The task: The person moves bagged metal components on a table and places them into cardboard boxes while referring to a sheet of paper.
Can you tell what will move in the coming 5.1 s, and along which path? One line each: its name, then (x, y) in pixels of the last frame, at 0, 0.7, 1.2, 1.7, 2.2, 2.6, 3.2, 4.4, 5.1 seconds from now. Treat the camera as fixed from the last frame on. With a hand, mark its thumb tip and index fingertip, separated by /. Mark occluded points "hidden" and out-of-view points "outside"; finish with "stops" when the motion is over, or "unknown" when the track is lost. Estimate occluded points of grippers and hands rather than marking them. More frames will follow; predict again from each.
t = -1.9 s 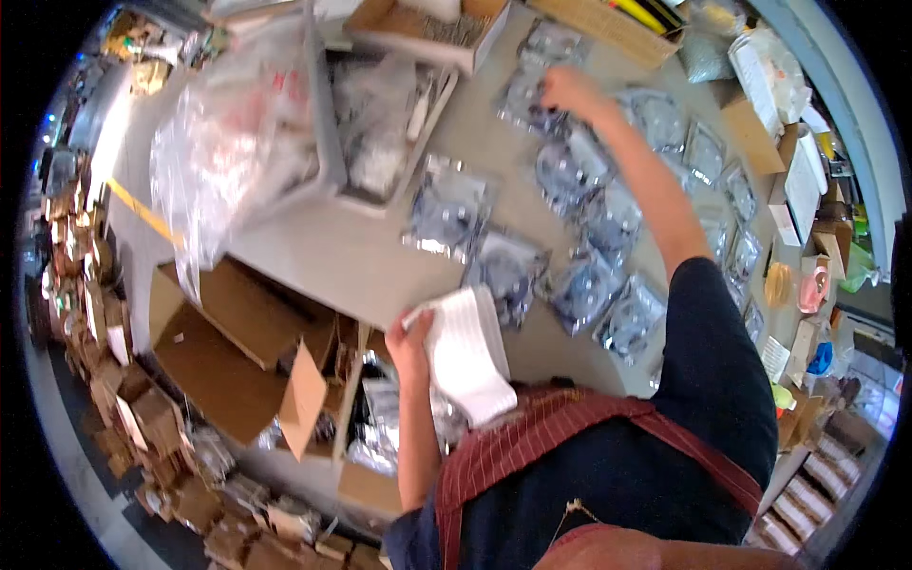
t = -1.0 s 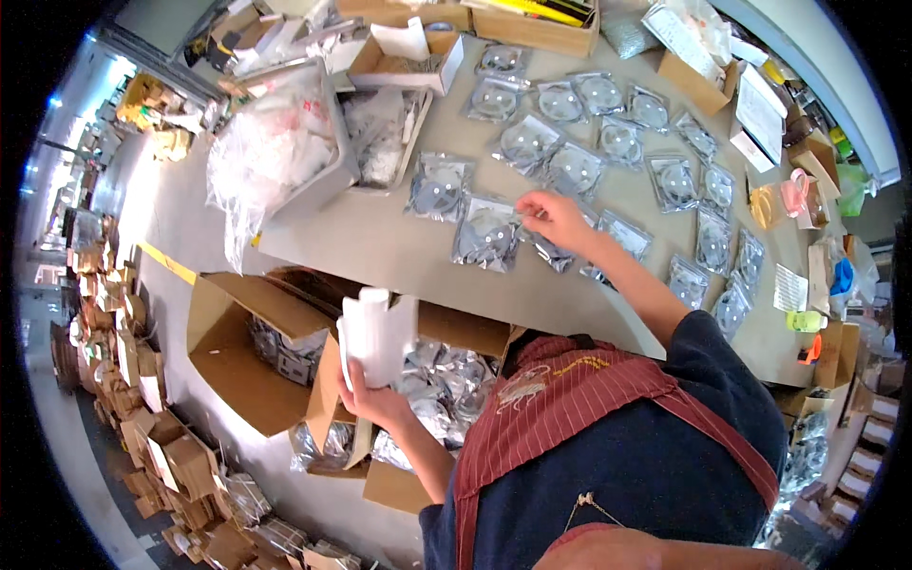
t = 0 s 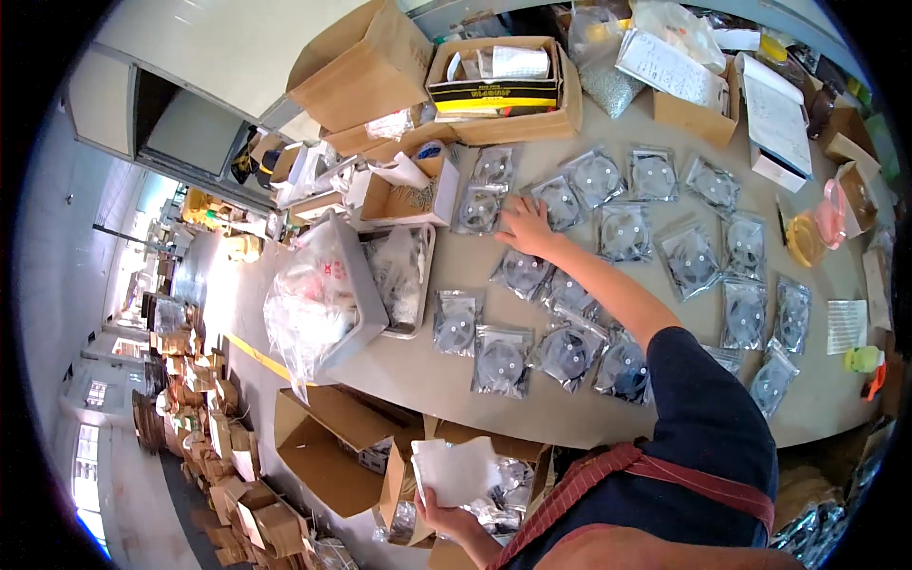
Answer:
white label sheets: (455, 470) (446, 411) (445, 412) (443, 407) (441, 402) stops
bagged metal disc: (502, 362) (502, 362) (502, 362) (502, 362) (502, 362) (502, 362) (502, 362) (502, 362) (493, 308)
bagged metal disc: (556, 202) (534, 165) stops
bagged metal disc: (596, 177) (596, 177) (596, 177) (596, 177) (596, 177) (596, 177) (580, 163) stops
left hand: (427, 493)/(421, 483) (431, 422)/(430, 415) (430, 421)/(440, 412) (431, 408)/(438, 400) (423, 414)/(429, 404) (425, 412)/(426, 405) (430, 411)/(428, 405) stops
right hand: (498, 238)/(504, 213) (540, 137)/(545, 129) (519, 68)/(511, 57) (521, 92)/(530, 98) (571, 145)/(558, 118) (661, 208)/(650, 189) (581, 214)/(574, 196) (514, 289)/(484, 277) (521, 367)/(503, 350)

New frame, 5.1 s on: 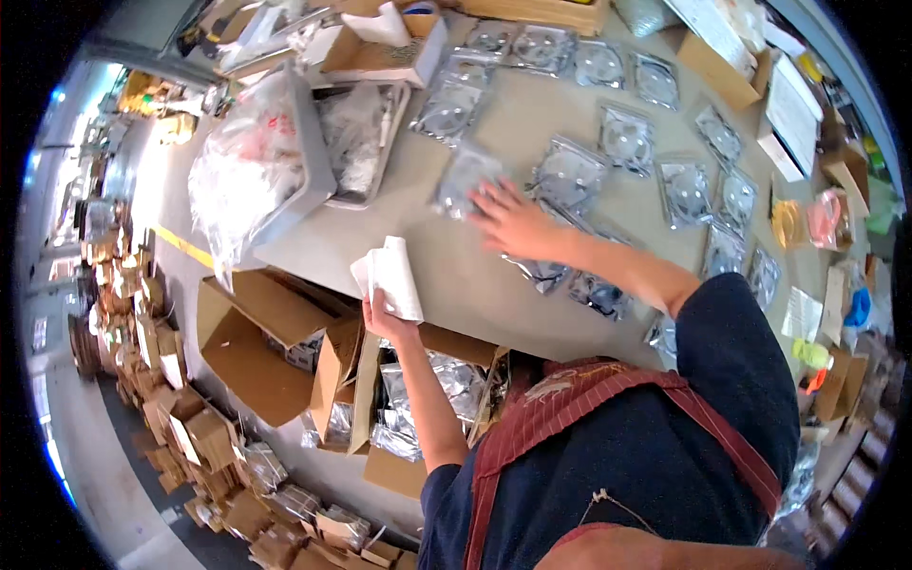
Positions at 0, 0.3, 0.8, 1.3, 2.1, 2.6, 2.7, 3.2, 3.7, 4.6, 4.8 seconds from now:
white label sheets: (389, 279) (389, 277) (389, 274) (388, 267) (387, 264) (378, 265) (376, 264) (366, 265) (363, 259) (366, 264) (378, 261)
bagged metal disc: (470, 181) (490, 121) stops
bagged metal disc: (546, 261) (546, 261) (531, 231) stops
bagged metal disc: (601, 285) (601, 285) (601, 285) (593, 278) (535, 294) stops
bagged metal disc: (570, 174) (567, 171) (567, 147) (567, 147) (567, 147) (567, 147) (567, 147) (567, 147) (567, 147) (567, 147) hidden
bagged metal disc: (737, 199) (737, 199) (737, 199) (737, 199) (737, 199) (737, 199) (737, 199) (720, 190) stops
bagged metal disc: (762, 278) (762, 278) (762, 278) (762, 278) (762, 278) (762, 278) (762, 278) (762, 278) (758, 281) (641, 244) (599, 152)
left hand: (378, 288)/(374, 282) (380, 288)/(377, 284) (379, 286)/(373, 277) (373, 275)/(374, 269) (368, 275)/(371, 270) (367, 274)/(364, 271) (363, 276)/(361, 273) (354, 270)/(354, 267) (356, 266)/(353, 264) (353, 269)/(353, 265) (366, 269)/(369, 267)
right hand: (491, 254)/(474, 232) (583, 203)/(569, 187) (531, 302)/(525, 265) (577, 323)/(598, 280) (619, 200)/(648, 180) (680, 144)/(705, 138) (669, 143)/(686, 133) (690, 225)/(718, 213) (720, 288)/(750, 282) (608, 275)/(663, 233) (592, 187)/(641, 156)

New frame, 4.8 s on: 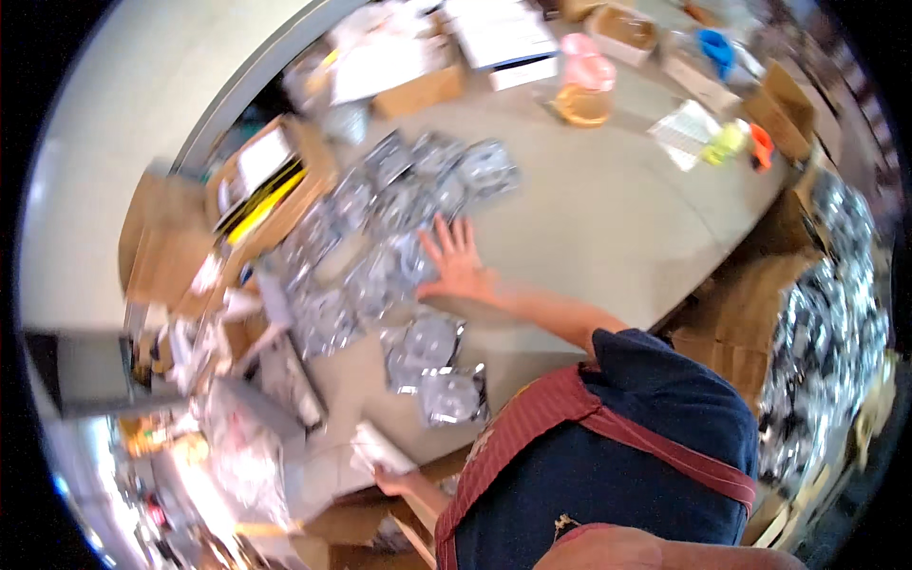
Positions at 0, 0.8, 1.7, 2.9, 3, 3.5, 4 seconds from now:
white label sheets: (379, 450) (387, 454) (377, 442) (374, 435) (363, 430) (355, 436) (356, 420)
bagged metal disc: (453, 395) (365, 326) hidden hidden hidden hidden hidden
left hand: (375, 462)/(379, 458) (388, 465)/(385, 464) (398, 443)/(390, 440) (398, 443)/(380, 434) (385, 442)/(368, 432) (379, 440)/(356, 423) (356, 427)/(349, 418)
right hand: (424, 288)/(428, 229) (411, 363)/(384, 362) (400, 397)/(402, 401) (375, 385)/(364, 370) (365, 380)/(355, 365) (349, 397)/(340, 367) (373, 404)/(359, 369)

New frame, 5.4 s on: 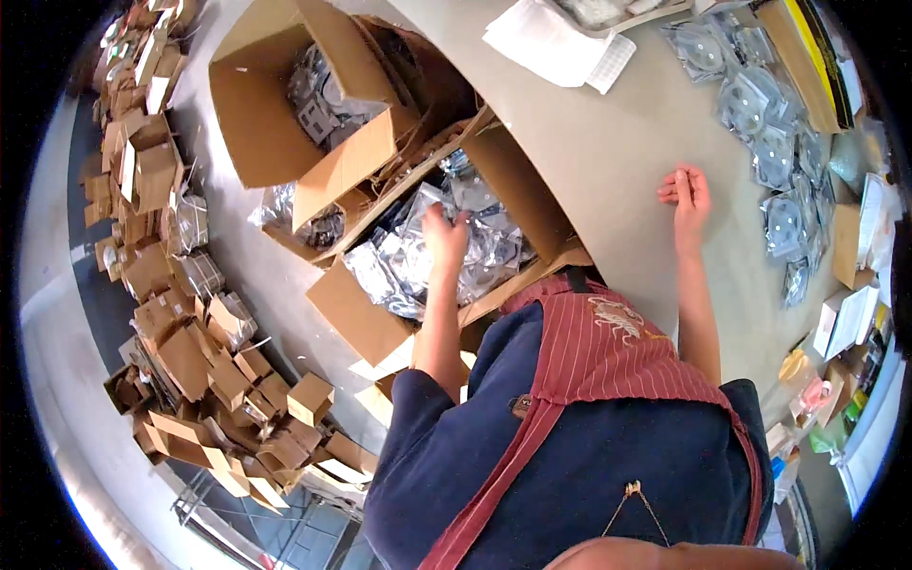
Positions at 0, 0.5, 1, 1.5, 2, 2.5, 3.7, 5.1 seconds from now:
bagged metal disc: (435, 214) (444, 233) (552, 286) (544, 290) (508, 302) hidden hidden hidden
left hand: (462, 213)/(441, 204) (480, 247)/(482, 259) (519, 333)/(522, 321) (463, 308)/(456, 294) (453, 302)/(455, 304) (435, 304)/(441, 302) (403, 283)/(409, 283) (419, 268)/(423, 271)
right hand: (683, 173)/(678, 167) (617, 216)/(611, 208) (570, 279)/(555, 271) (553, 306)/(553, 286) (519, 307)/(513, 286) (494, 282)/(487, 266) (449, 290)/(455, 273) (492, 279)/(494, 249)

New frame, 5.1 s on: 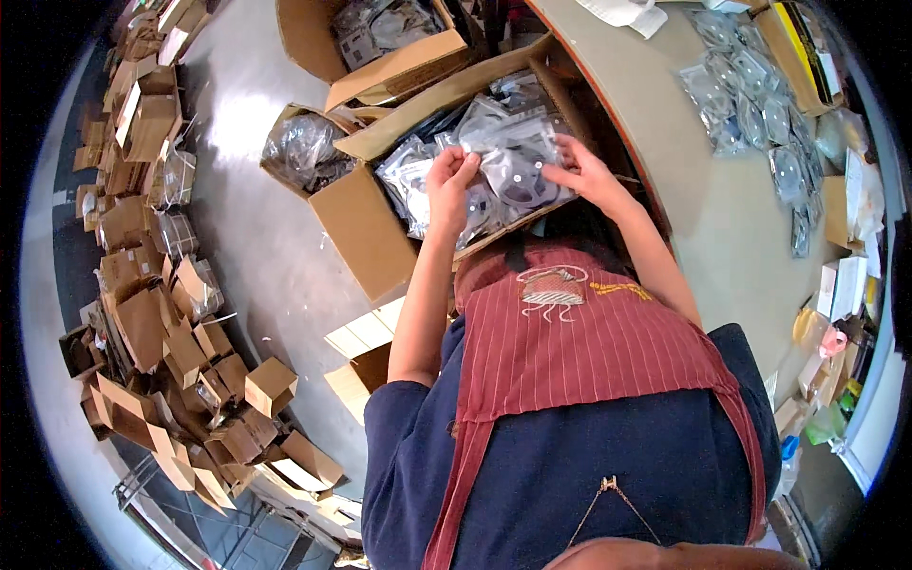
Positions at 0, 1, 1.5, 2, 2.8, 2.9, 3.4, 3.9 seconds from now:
bagged metal disc: hidden (520, 148) (745, 125) (745, 125) hidden hidden hidden hidden
bagged metal disc: hidden hidden (493, 127) (506, 136) (574, 166) (607, 162) (764, 170) (764, 170)
bagged metal disc: hidden hidden hidden hidden hidden hidden (521, 118) (580, 185)
left hand: (470, 153)/(472, 159) (474, 157)/(477, 152) (475, 143)/(457, 140) (494, 149)/(482, 146) (532, 158)/(530, 161) (537, 155)/(537, 158) (541, 134)/(542, 137) (545, 140)/(548, 150)
right hand: (553, 165)/(551, 144) (579, 168)/(570, 167) (665, 161)/(658, 148) (571, 186)/(563, 178) (592, 187)/(583, 193) (628, 183)/(621, 188) (631, 197)/(620, 189) (614, 188)/(601, 182)

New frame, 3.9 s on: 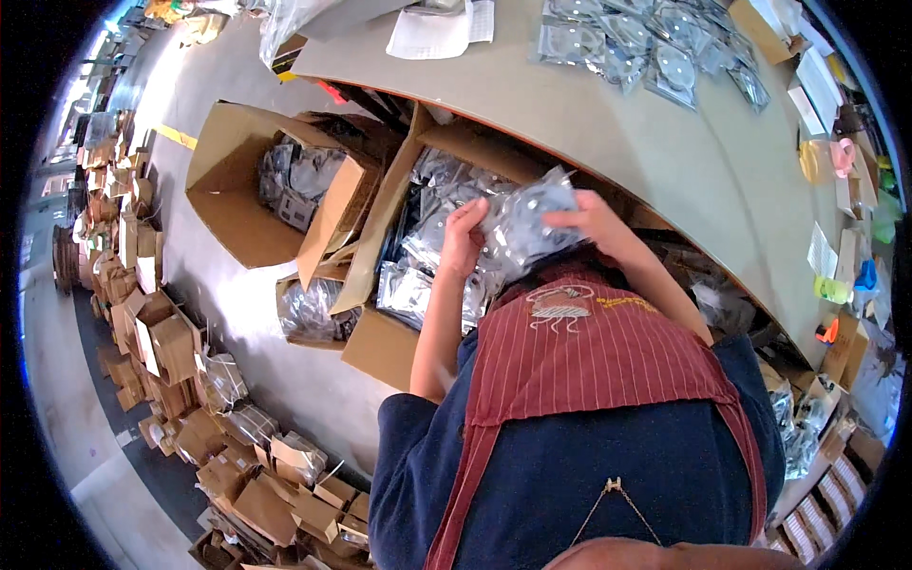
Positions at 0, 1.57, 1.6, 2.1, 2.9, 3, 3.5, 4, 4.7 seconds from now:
bagged metal disc: hidden (492, 178) (506, 163) hidden hidden hidden hidden hidden hidden
bagged metal disc: hidden hidden hidden hidden (447, 227) (452, 217) (517, 168) (662, 94) (662, 94)
bagged metal disc: hidden hidden hidden hidden hidden hidden hidden (422, 271) (490, 225)
left hand: (478, 203)/(487, 209) (450, 214)/(442, 215) (447, 211)/(442, 211) (497, 249)/(475, 245) (433, 237)/(412, 239) (435, 229)/(424, 230) (428, 241)/(424, 235) (429, 285)/(419, 282) (444, 237)/(452, 241)
right hand: (556, 207)/(544, 206) (531, 194)/(526, 197) (545, 177)/(537, 176) (552, 204)/(541, 191) (590, 152)/(579, 140) (569, 171)/(558, 160) (569, 151)/(557, 147) (541, 194)/(527, 185) (517, 213)/(521, 219)

